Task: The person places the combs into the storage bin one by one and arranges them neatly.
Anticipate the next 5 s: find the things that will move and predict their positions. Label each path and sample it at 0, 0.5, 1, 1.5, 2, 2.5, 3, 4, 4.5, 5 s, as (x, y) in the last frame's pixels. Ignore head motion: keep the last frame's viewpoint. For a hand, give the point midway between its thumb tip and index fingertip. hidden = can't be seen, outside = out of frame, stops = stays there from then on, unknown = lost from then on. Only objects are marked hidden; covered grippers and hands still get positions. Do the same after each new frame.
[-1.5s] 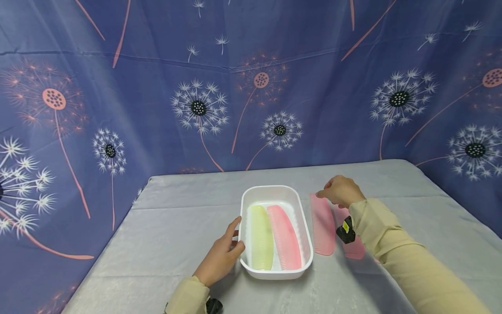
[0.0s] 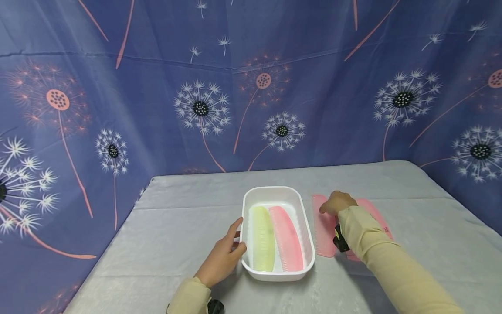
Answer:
plain pink comb: (325, 227) (325, 228) (324, 229) (323, 229) (323, 234) (323, 233) (320, 233) (318, 229) (321, 219) (321, 207)
right hand: (334, 212) (333, 217) (331, 219) (329, 217) (328, 222) (329, 220) (327, 219) (323, 213) (327, 201) (324, 189)

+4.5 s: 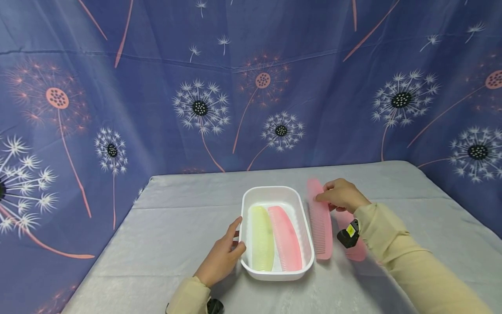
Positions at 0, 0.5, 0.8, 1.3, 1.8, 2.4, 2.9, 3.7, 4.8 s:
plain pink comb: (320, 218) (320, 206) (315, 202) (304, 201) (279, 211) (266, 221) (258, 223) (262, 227) (261, 235)
right hand: (326, 201) (323, 189) (316, 183) (305, 183) (283, 193) (271, 204) (267, 209) stops

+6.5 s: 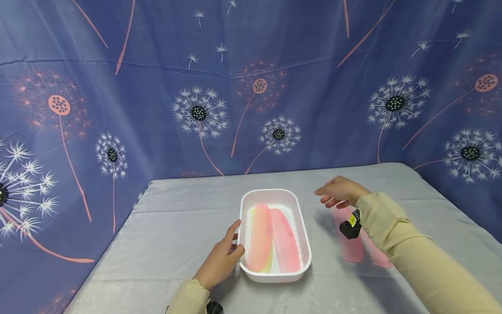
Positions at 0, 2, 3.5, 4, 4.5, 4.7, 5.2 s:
plain pink comb: (348, 236) (345, 231) hidden (340, 236) (337, 235) stops
right hand: (324, 195) (352, 216) unknown

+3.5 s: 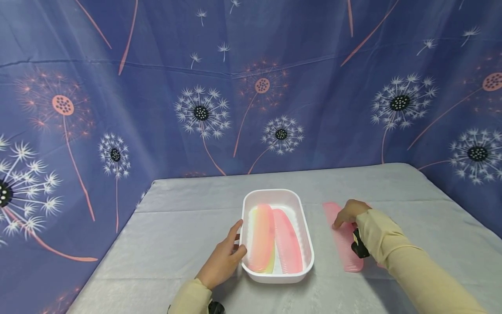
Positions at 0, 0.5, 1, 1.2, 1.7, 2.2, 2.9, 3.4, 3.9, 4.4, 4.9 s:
plain pink comb: hidden (343, 237) (340, 236) (339, 236) (338, 234) (338, 229) (335, 212) (324, 199) (303, 204) (290, 217) (285, 228)

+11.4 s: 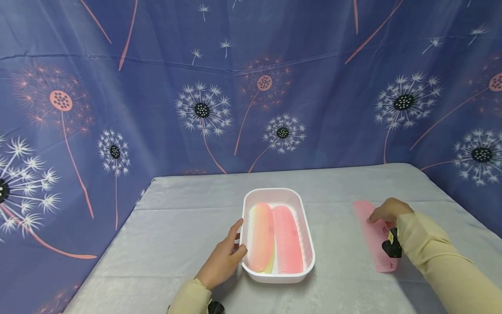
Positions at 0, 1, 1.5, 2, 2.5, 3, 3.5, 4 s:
pink comb with floral print: hidden hidden hidden (363, 221) (348, 205) (327, 197) (295, 197) (271, 210)

